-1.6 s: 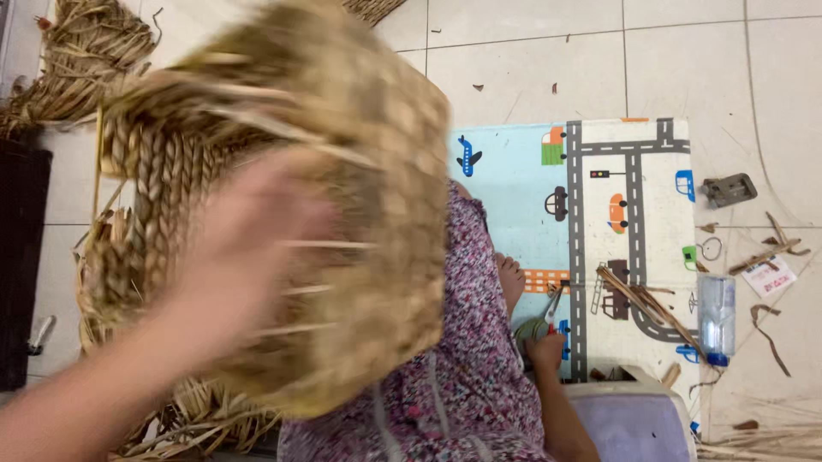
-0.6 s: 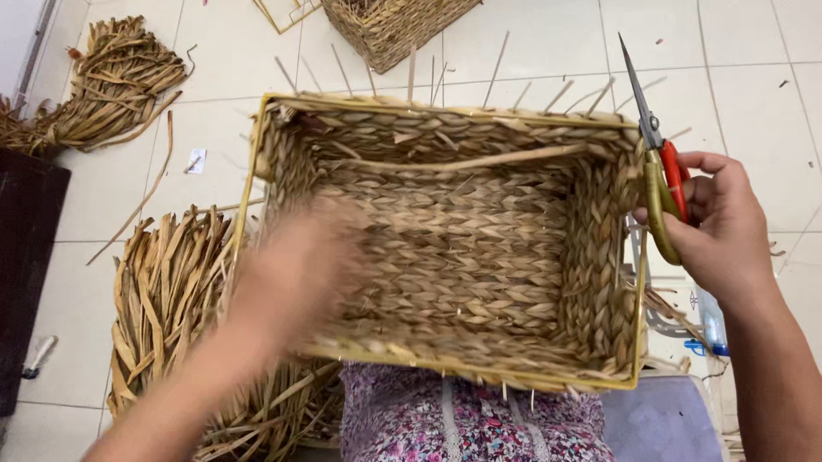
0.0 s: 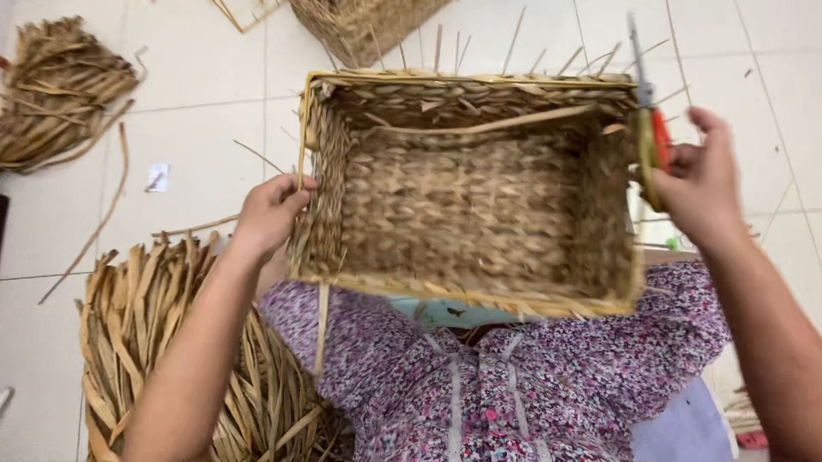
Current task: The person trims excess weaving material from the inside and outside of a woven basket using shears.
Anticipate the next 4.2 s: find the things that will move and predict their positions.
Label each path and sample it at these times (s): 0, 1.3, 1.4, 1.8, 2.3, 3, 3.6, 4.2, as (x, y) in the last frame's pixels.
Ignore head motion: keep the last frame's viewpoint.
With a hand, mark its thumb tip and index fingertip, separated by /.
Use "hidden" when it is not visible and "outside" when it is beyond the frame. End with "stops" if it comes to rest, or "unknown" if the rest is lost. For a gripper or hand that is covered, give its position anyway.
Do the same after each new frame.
rectangular woven basket with yellow rim: (465, 195) (440, 243) (442, 242) (443, 247) (444, 251) (444, 250) (440, 243) (455, 247)
shears with red and olive handles: (649, 122) (582, 247) (582, 242) (572, 244) (569, 249) (575, 249) (580, 247) (577, 261)
left hand: (306, 201)/(314, 195) (539, 247)/(536, 241) (538, 246)/(537, 242) (536, 249)/(535, 245) (535, 249)/(536, 247) (543, 254)/(541, 249) (471, 206)/(462, 198) (361, 231)/(350, 226)
right hand: (641, 174)/(683, 122) (598, 265)/(599, 236) (596, 262)/(599, 236) (561, 256)/(590, 246) (577, 260)/(595, 256) (580, 269)/(597, 252) (584, 268)/(608, 255) (567, 271)/(573, 268)

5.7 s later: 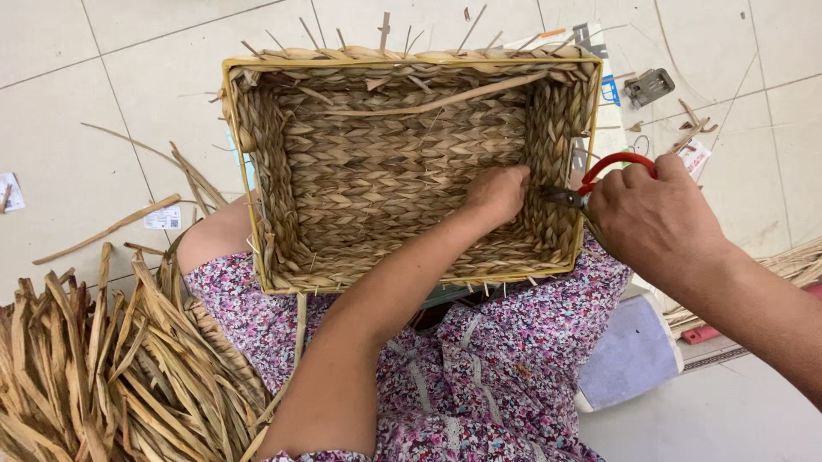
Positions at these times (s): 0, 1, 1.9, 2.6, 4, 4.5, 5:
rectangular woven basket with yellow rim: (411, 169) (405, 165) (413, 172) (420, 166) (424, 171) stops
shears with red and olive handles: (588, 199) (623, 254) (606, 256) (606, 256) (550, 260) stops
left hand: (517, 190)/(524, 183) (544, 238)/(545, 232) (521, 240)/(526, 245) (519, 216)/(525, 217) (481, 231)/(494, 229) (487, 234)/(491, 234) (438, 244)/(440, 243)
right hand: (620, 213)/(621, 205) (661, 310)/(680, 266) (640, 304)/(656, 258) (652, 293)/(652, 256) (579, 292)/(568, 255) (578, 286)/(561, 260) (566, 298)/(568, 259)

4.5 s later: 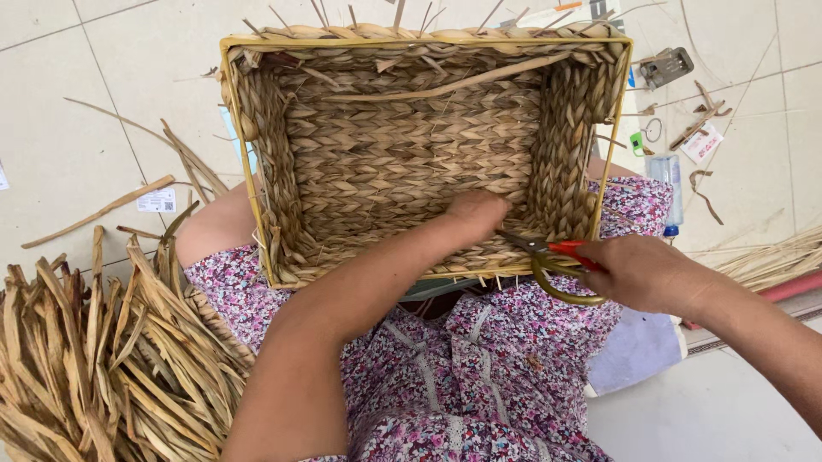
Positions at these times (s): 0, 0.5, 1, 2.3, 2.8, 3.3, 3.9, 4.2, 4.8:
rectangular woven basket with yellow rim: (424, 157) (429, 155) (435, 157) (441, 153) (435, 158) (449, 158) stops
shears with red and olive handles: (548, 252) (551, 251) (546, 236) (508, 295) (504, 293) (473, 263) (457, 262) stops
left hand: (489, 220)/(493, 220) (438, 229)/(440, 228) (446, 224)/(459, 217) (419, 268)/(420, 269) (421, 256)/(424, 253) (371, 248)/(391, 244) (373, 237)/(375, 237) (377, 245)/(380, 245) (387, 242)/(397, 237)
right hand: (583, 278)/(566, 249) (571, 290)/(574, 249) (573, 274)/(579, 238) (563, 351)/(550, 293) (560, 333)/(552, 299) (508, 309)/(514, 260) (487, 282)/(495, 252) (478, 274)/(491, 249) (485, 275)/(489, 248)

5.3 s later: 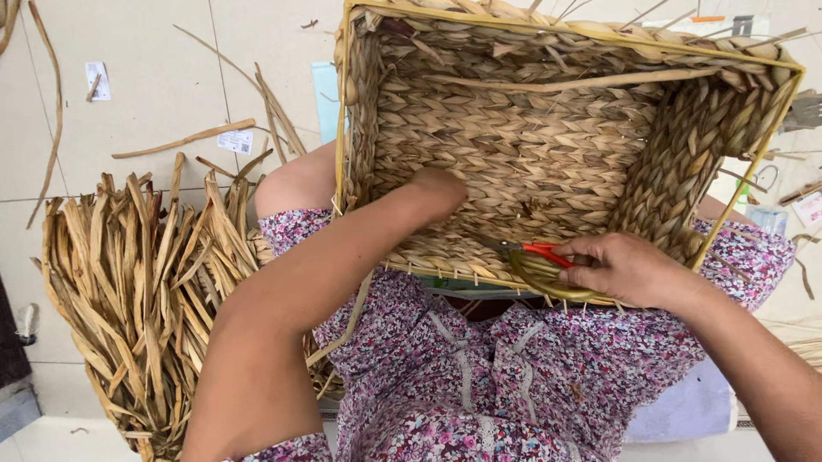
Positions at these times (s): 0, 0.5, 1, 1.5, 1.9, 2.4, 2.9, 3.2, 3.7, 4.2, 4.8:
shears with red and olive handles: (519, 250) (473, 235) (460, 229) (457, 232) (455, 227) (517, 241) (476, 235) (472, 237) (466, 243) (450, 239) (440, 238)
left hand: (441, 207)/(444, 206) (415, 199)/(413, 199) (409, 193)/(408, 194) (407, 195)/(407, 196) (410, 192)/(409, 187) (425, 221)/(428, 217) (416, 205)/(416, 203) (417, 196)/(419, 192) (380, 218)/(383, 213) (379, 212)/(385, 206) (382, 208)/(390, 202)
right hand: (556, 283)/(557, 254) (497, 266)/(510, 232) (486, 256)/(493, 227) (487, 254)/(490, 230) (488, 250)/(489, 231) (546, 281)/(558, 238) (504, 264)/(513, 231) (507, 256)/(506, 238) (505, 276)/(498, 242) (491, 266)/(482, 237) (483, 264)/(475, 241)

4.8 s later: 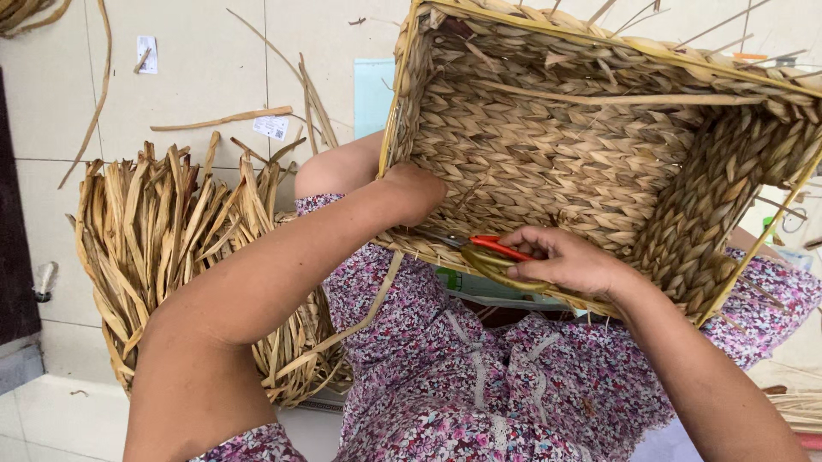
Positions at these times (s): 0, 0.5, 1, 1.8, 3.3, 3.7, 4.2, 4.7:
rectangular woven basket with yellow rim: (588, 160) (590, 160) (588, 161) (591, 160) (573, 149) (573, 149) (574, 137) (581, 157)
shears with red and olive handles: (469, 245) (463, 242) (461, 237) (465, 235) (527, 235) (600, 244) (594, 242) (503, 227)
left hand: (413, 210)/(420, 204) (414, 209)/(420, 204) (413, 207)/(418, 204) (416, 206)/(431, 197) (401, 153)/(380, 146) (354, 122)/(341, 113) (414, 70)/(389, 67) (399, 175)/(402, 165)
right hand: (511, 276)/(502, 253) (501, 270)/(495, 251) (493, 264)/(493, 238) (498, 269)/(500, 236) (557, 279)/(566, 237) (621, 307)/(650, 262) (611, 308)/(627, 267) (534, 282)/(548, 235)

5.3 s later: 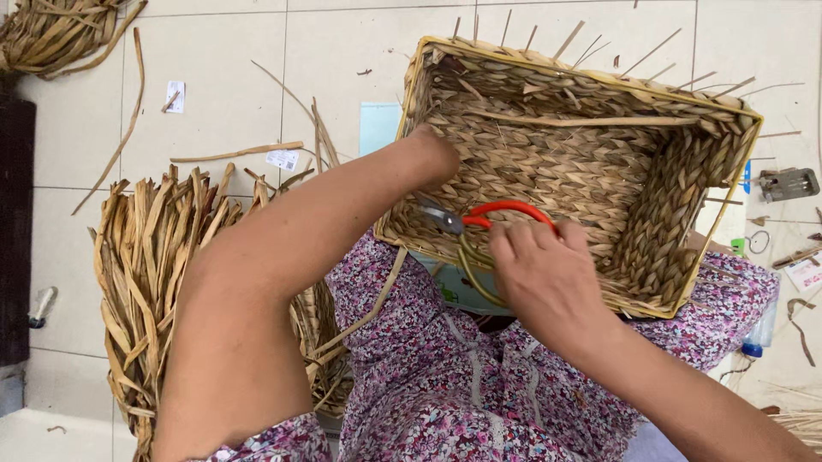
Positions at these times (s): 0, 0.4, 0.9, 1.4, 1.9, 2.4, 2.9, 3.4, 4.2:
rectangular woven basket with yellow rim: (555, 177) (560, 177) (560, 172) (556, 172) (559, 174) (471, 107) (469, 142) (479, 148) (563, 135)
shears with red and olive handles: (462, 226) (446, 215) (447, 210) (451, 206) (536, 248) (615, 117) (554, 199) (604, 120) (666, 199)
left hand: (424, 187)/(429, 178) (417, 177)/(421, 177) (421, 176)/(427, 173) (414, 172)/(415, 167) (403, 162)/(401, 154) (452, 228)/(445, 220) (460, 188)/(449, 174) (513, 222)/(497, 210) (507, 310)/(529, 284)
right hand: (508, 264)/(500, 221) (486, 248)/(480, 213) (486, 242)/(485, 217) (492, 235)/(487, 217) (531, 306)/(536, 282) (589, 184)/(608, 164) (537, 231)/(549, 226) (576, 160)/(592, 154) (644, 266)/(674, 234)

